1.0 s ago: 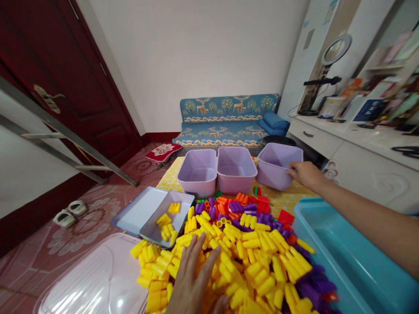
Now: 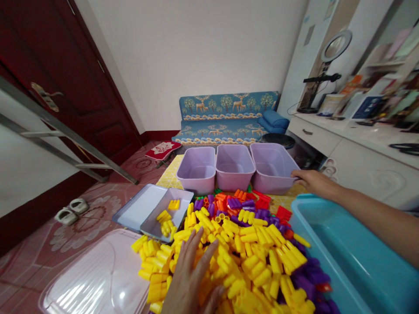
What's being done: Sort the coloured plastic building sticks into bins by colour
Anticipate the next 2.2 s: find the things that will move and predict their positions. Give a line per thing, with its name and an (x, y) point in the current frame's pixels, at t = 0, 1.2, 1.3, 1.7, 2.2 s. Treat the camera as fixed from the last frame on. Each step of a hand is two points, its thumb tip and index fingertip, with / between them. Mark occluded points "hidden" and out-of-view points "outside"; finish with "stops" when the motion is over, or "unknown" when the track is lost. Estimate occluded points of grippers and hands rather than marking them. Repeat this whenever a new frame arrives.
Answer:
turquoise plastic bin: (354, 255) (376, 254) (378, 254) (360, 235) (352, 234)
pile of coloured building sticks: (236, 257) (236, 257) (236, 257) (254, 260) (255, 259)
left hand: (214, 278)/(215, 244) (285, 233)/(286, 204) (293, 216)/(289, 206) (296, 229)/(292, 223) (302, 240)/(299, 235)

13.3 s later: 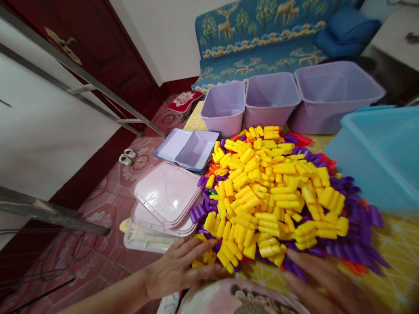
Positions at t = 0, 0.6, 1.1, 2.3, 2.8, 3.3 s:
pile of coloured building sticks: (272, 196) (274, 193) (275, 192) (275, 195) (271, 196) (270, 188)
left hand: (200, 276)/(218, 267) (216, 275)/(231, 268) (230, 219)/(241, 215) (233, 203)/(222, 164) (239, 200)/(224, 168) (247, 189)/(236, 165)
right hand: (297, 288)/(273, 273) (232, 267)/(231, 263) (265, 214)/(251, 210) unknown

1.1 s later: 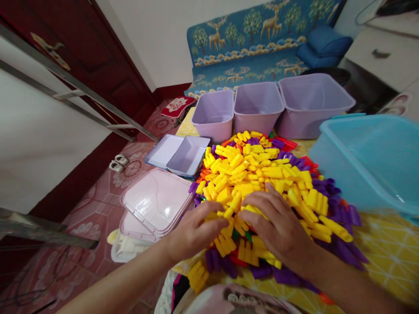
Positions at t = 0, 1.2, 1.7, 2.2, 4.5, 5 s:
pile of coloured building sticks: (262, 196) (263, 200) (261, 200) (259, 192) (261, 189) (259, 181)
left hand: (220, 226)/(231, 221) (223, 209)/(211, 171) (230, 205)/(215, 173) (237, 194)/(227, 170) (252, 247)/(242, 208) (258, 167)/(243, 139)

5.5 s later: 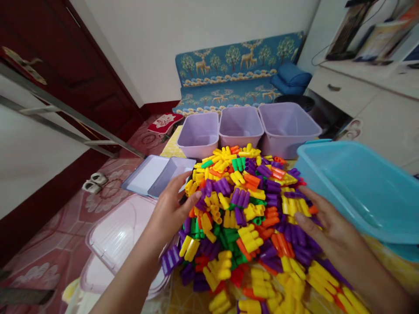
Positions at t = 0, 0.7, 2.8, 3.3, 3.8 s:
left hand: (201, 193)/(194, 173) (219, 155)/(213, 157) (197, 212)/(188, 204) (214, 205)/(205, 186) (231, 193)/(227, 181)

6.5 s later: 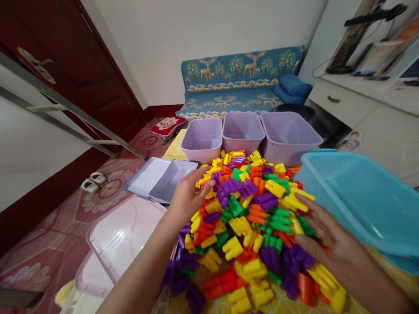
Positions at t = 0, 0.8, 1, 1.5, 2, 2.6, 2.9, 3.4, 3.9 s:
pile of coloured building sticks: (249, 222) (249, 224) (248, 225) (254, 233) (254, 231) (252, 226) (251, 222) (250, 219) (245, 217)
left hand: (214, 182)/(212, 169) (232, 182)/(225, 173) (237, 186)/(236, 178) (225, 303)/(220, 240) outside/(259, 306) (228, 201)/(227, 178) outside/(240, 264) (238, 223)/(242, 188) (238, 194)/(237, 170)
right hand: (296, 230)/(299, 197) (267, 202)/(260, 194) (256, 198)/(247, 193) (316, 295)/(303, 244) unknown

